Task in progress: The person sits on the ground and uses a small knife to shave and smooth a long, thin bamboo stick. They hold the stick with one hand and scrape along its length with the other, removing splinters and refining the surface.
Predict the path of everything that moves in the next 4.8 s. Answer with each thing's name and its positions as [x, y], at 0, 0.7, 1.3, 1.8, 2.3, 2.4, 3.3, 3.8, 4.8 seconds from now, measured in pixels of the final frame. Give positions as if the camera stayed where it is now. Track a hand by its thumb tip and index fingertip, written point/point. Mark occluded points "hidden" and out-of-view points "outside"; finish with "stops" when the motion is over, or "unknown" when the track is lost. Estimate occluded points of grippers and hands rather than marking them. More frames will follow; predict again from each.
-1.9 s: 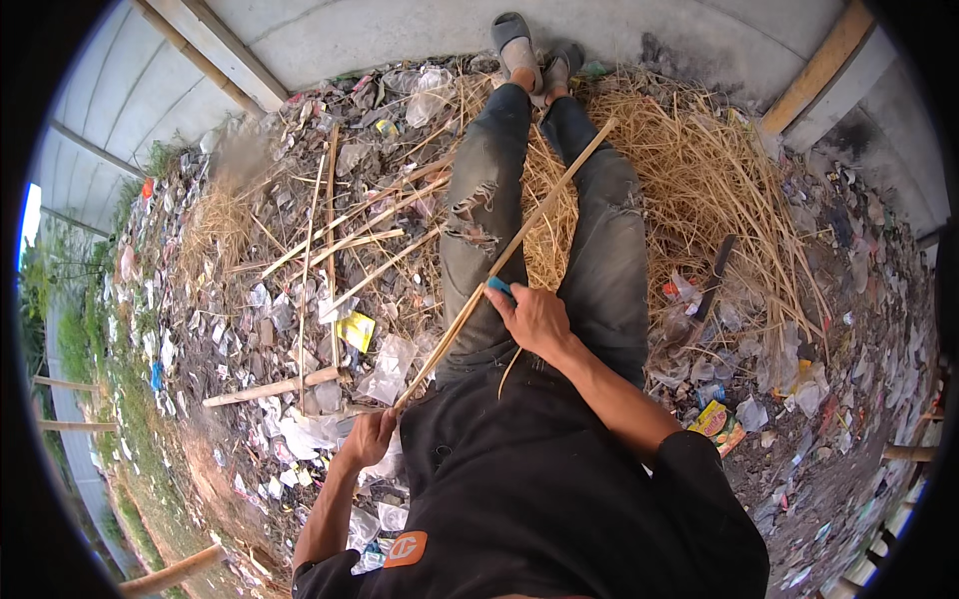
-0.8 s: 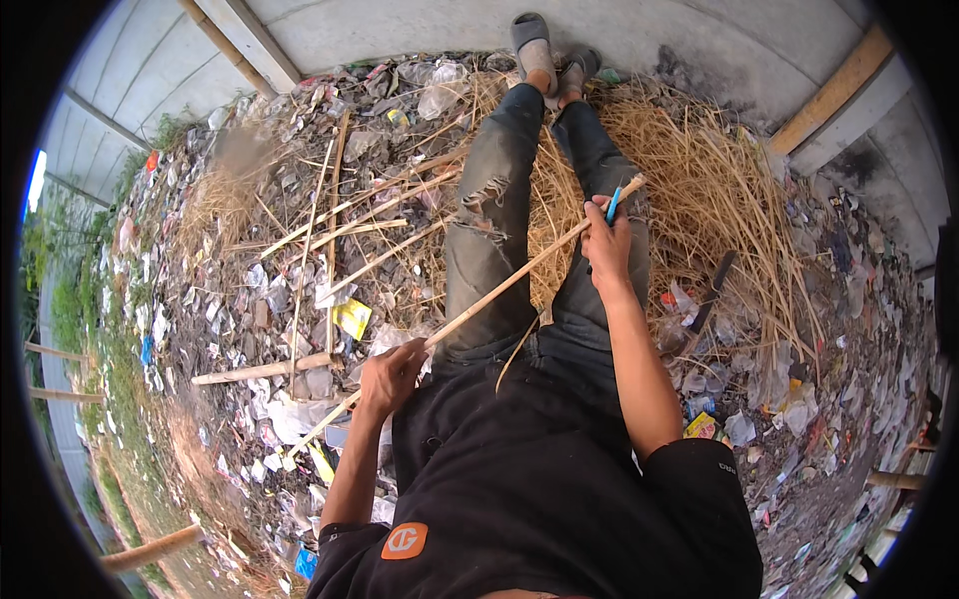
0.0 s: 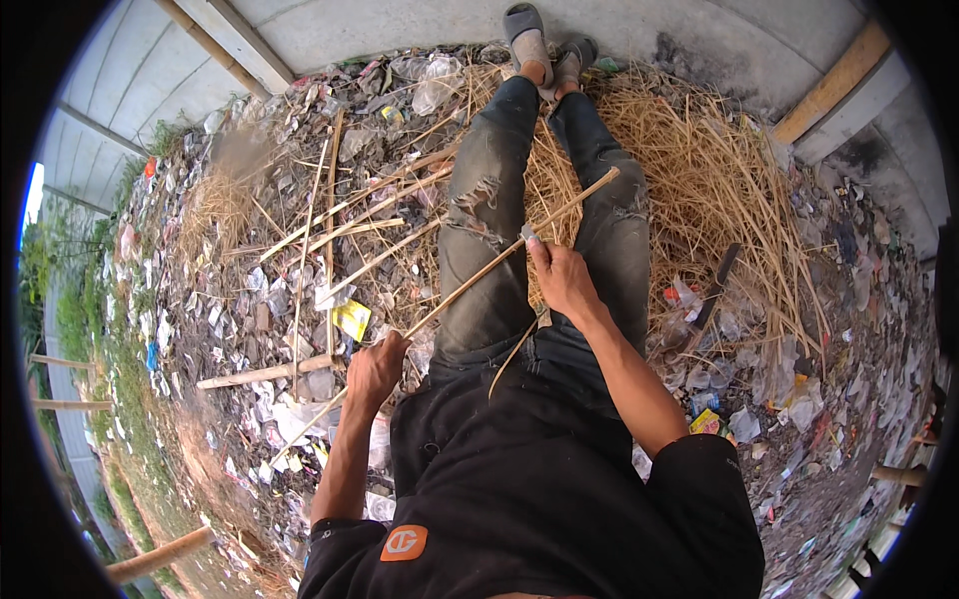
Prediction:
long thin bamboo stick: [454, 297] [460, 299] [473, 288] [473, 289] [466, 293] [464, 290] [469, 279] [475, 274] [479, 276]
small blue utility knife: [533, 243] [492, 281] [514, 290] [517, 255] [509, 258] [504, 260] [545, 205] [577, 175] [528, 227]
left hand: [405, 343]/[393, 345] [427, 338]/[414, 337] [450, 320]/[437, 321] [455, 317]/[441, 318] [428, 333]/[414, 339] [426, 332]/[413, 336] [425, 335]/[417, 342] [428, 327]/[422, 335] [447, 311]/[439, 326]
right hand: [540, 231]/[549, 254] [497, 269]/[515, 291] [501, 266]/[517, 301] [493, 263]/[510, 272] [505, 254]/[523, 275] [502, 259]/[520, 276] [545, 202]/[551, 230] [576, 171]/[581, 196] [529, 224]/[545, 249]

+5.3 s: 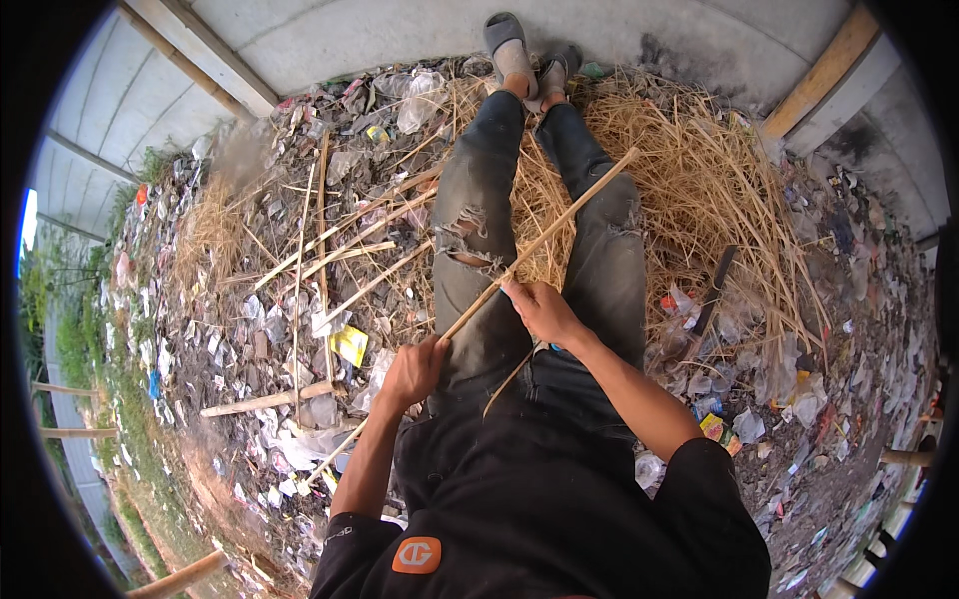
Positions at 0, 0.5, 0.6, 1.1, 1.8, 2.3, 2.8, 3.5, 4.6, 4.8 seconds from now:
long thin bamboo stick: [472, 310] [475, 307] [476, 304] [467, 306] [478, 298] [482, 323] [478, 288] [490, 293] [498, 292] [490, 288]
small blue utility knife: [518, 294] [508, 275] [510, 274] [576, 255] [574, 268] [575, 241] [514, 276] [624, 154] [573, 185] [533, 249]
left hand: [444, 340]/[437, 352] [449, 335]/[434, 339] [449, 335]/[435, 341] [434, 341]/[424, 356] [443, 341]/[434, 344] [438, 365]/[430, 396] [447, 331]/[440, 367] [433, 362]/[421, 398] [477, 334]/[481, 323] [472, 320]/[466, 307]
right hand: [502, 280]/[521, 310] [494, 282]/[520, 284] [497, 283]/[519, 287] [555, 269]/[574, 288] [562, 269]/[575, 277] [561, 244]/[580, 263] [501, 286]/[537, 289] [607, 154]/[635, 178] [546, 188]/[552, 217] [517, 248]/[546, 275]

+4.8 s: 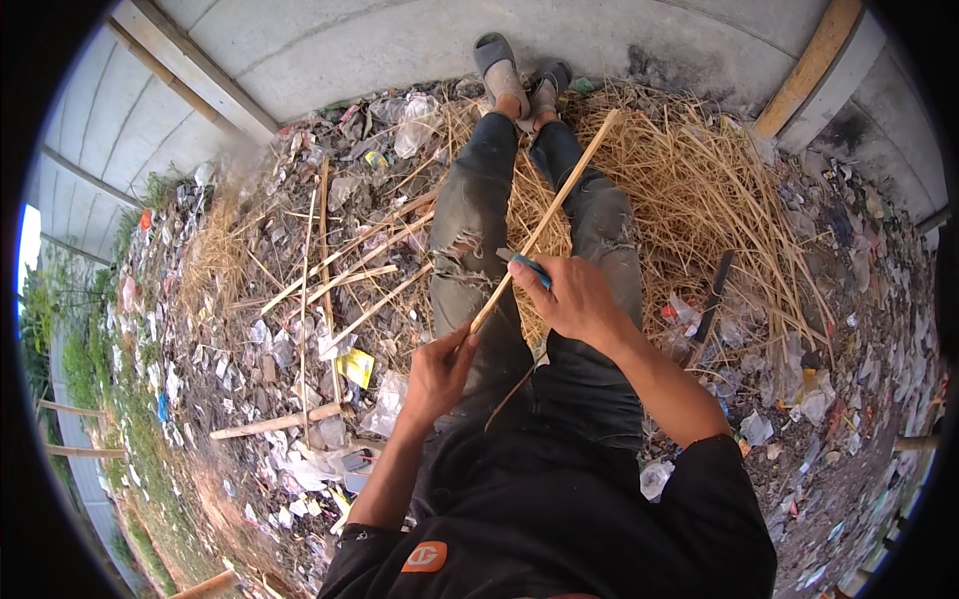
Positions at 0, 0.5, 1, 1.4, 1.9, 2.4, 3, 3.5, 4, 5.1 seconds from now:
long thin bamboo stick: [489, 307] [481, 294] [478, 299] [495, 324] [503, 314] [474, 279] [482, 286] [456, 290] [481, 292] [470, 311]
small blue utility knife: [527, 268] [499, 300] [512, 271] [605, 173] [616, 179] [618, 162] [634, 142] [639, 175] [512, 283] [574, 186]
left hand: [472, 339]/[466, 326] [466, 328]/[457, 316] [463, 335]/[457, 324] [465, 383]/[460, 367] [453, 381]/[471, 380] [415, 351]/[431, 348] [407, 353]/[424, 355] [431, 322]/[444, 340] [473, 307]/[469, 317] [458, 335]/[450, 340]
right hand: [511, 267]/[542, 292] [492, 297]/[526, 295] [493, 285]/[527, 280] [589, 172]/[617, 192] [599, 182]/[629, 201] [588, 177]/[606, 163] [602, 150]/[610, 158] [623, 167]/[640, 202] [503, 286]/[530, 290] [569, 190]/[581, 204]

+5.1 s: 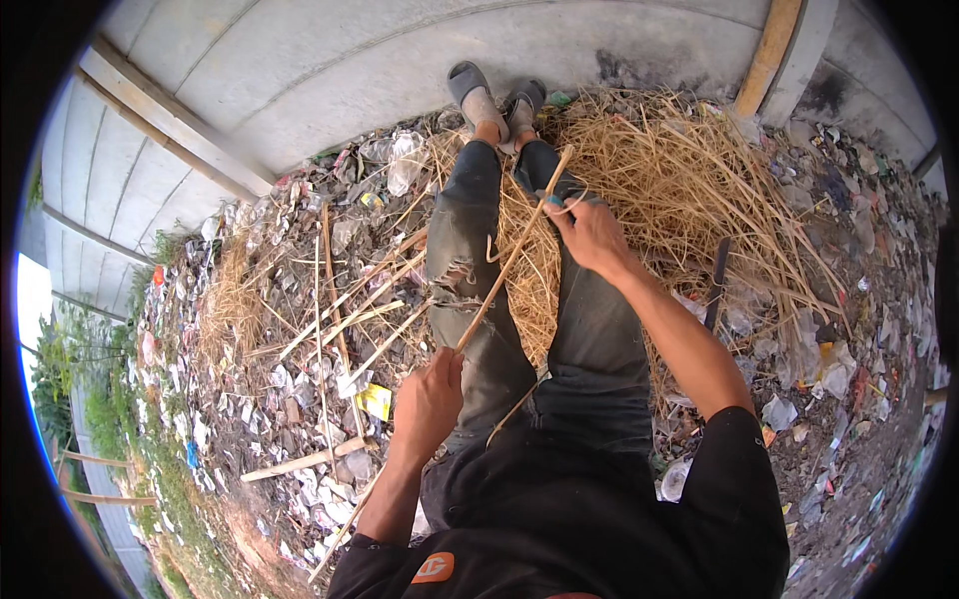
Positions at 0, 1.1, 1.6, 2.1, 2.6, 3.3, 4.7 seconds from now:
long thin bamboo stick: [466, 337] [444, 373] [444, 373] [444, 373] [440, 374] [434, 369] [441, 365]
small blue utility knife: [553, 202] [576, 244] [580, 230] [565, 233] [573, 247] [549, 258] [707, 186]
left hand: [456, 360]/[451, 366] [418, 402]/[420, 411] [419, 406]/[415, 406] [420, 403]/[414, 404] [418, 399]/[411, 398] [404, 395]/[400, 394] [401, 402]/[398, 412]
right hand: [547, 207]/[564, 219] [568, 242]/[594, 264] [574, 234]/[584, 239] [557, 234]/[573, 230] [556, 234]/[572, 257] [541, 264]/[543, 254] [673, 177]/[692, 184]

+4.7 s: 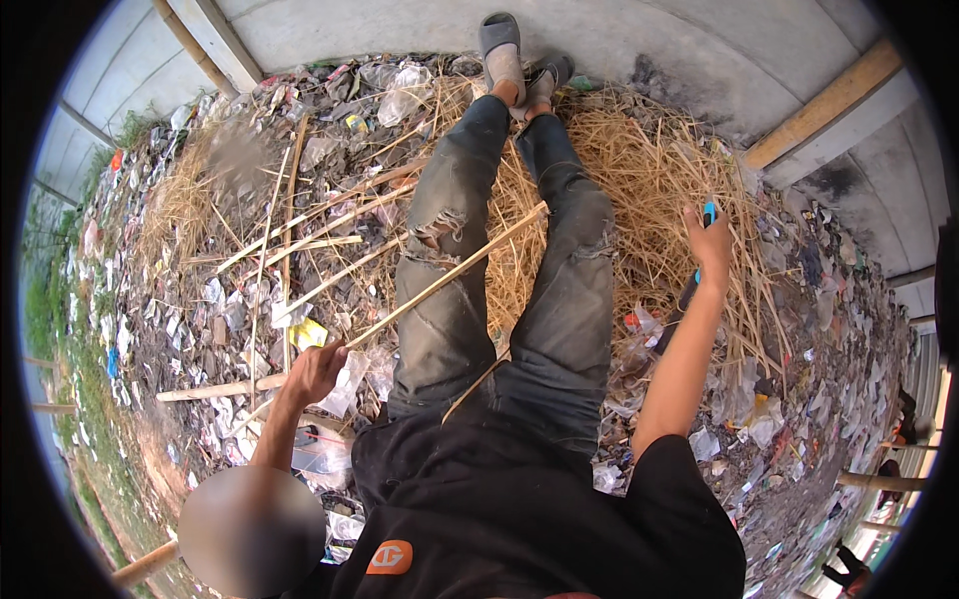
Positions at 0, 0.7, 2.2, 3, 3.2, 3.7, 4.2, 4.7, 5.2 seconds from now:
long thin bamboo stick: [393, 317] [398, 317] [427, 307] [422, 306] [432, 299] [436, 300] [438, 295] [442, 295] [434, 296]
small blue utility knife: [709, 219] [556, 226] [469, 290] [503, 251] [476, 276] [479, 286] [485, 265] [478, 295] [688, 229]
left hand: [343, 349]/[337, 359] [367, 343]/[353, 345] [399, 334]/[389, 326] [366, 364]/[367, 346] [375, 358]/[376, 340] [374, 360]/[376, 338] [368, 350]/[376, 328] [374, 348]/[378, 328] [358, 364]/[358, 349]
right hand: [682, 199]/[693, 211] [546, 232]/[555, 249] [460, 291]/[478, 315] [483, 264]/[495, 289] [468, 277]/[479, 307] [468, 279]/[483, 313] [466, 275]/[493, 290] [461, 325]/[475, 319] [689, 215]/[678, 223]

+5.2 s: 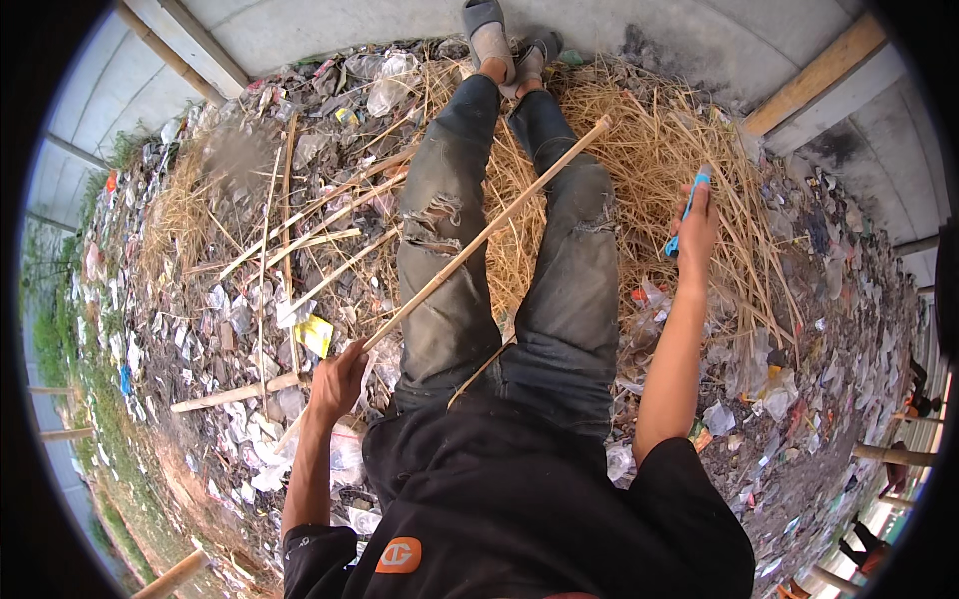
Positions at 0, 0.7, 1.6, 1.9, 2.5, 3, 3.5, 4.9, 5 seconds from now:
long thin bamboo stick: [436, 283] [420, 304] [420, 299] [424, 305] [434, 288] [450, 284] [454, 272] [453, 287] [453, 286]
small blue utility knife: [692, 201] [579, 196] [542, 202] [484, 264] [522, 217] [536, 235] [458, 313] [511, 257] [512, 256]
left hand: [363, 357]/[362, 342] [343, 366]/[331, 371] [353, 365]/[340, 369] [363, 364]/[350, 370] [391, 340]/[377, 344] [403, 327]/[388, 327] [410, 320]/[396, 324] [406, 337]/[386, 348] [406, 337]/[387, 348]
right hand: [693, 186]/[682, 194] [572, 195]/[580, 214] [532, 213]/[539, 233] [483, 259]/[496, 272] [513, 221]/[518, 240] [515, 232]/[529, 265] [456, 330]/[472, 322] [506, 250]/[520, 283] [507, 250]/[520, 286]

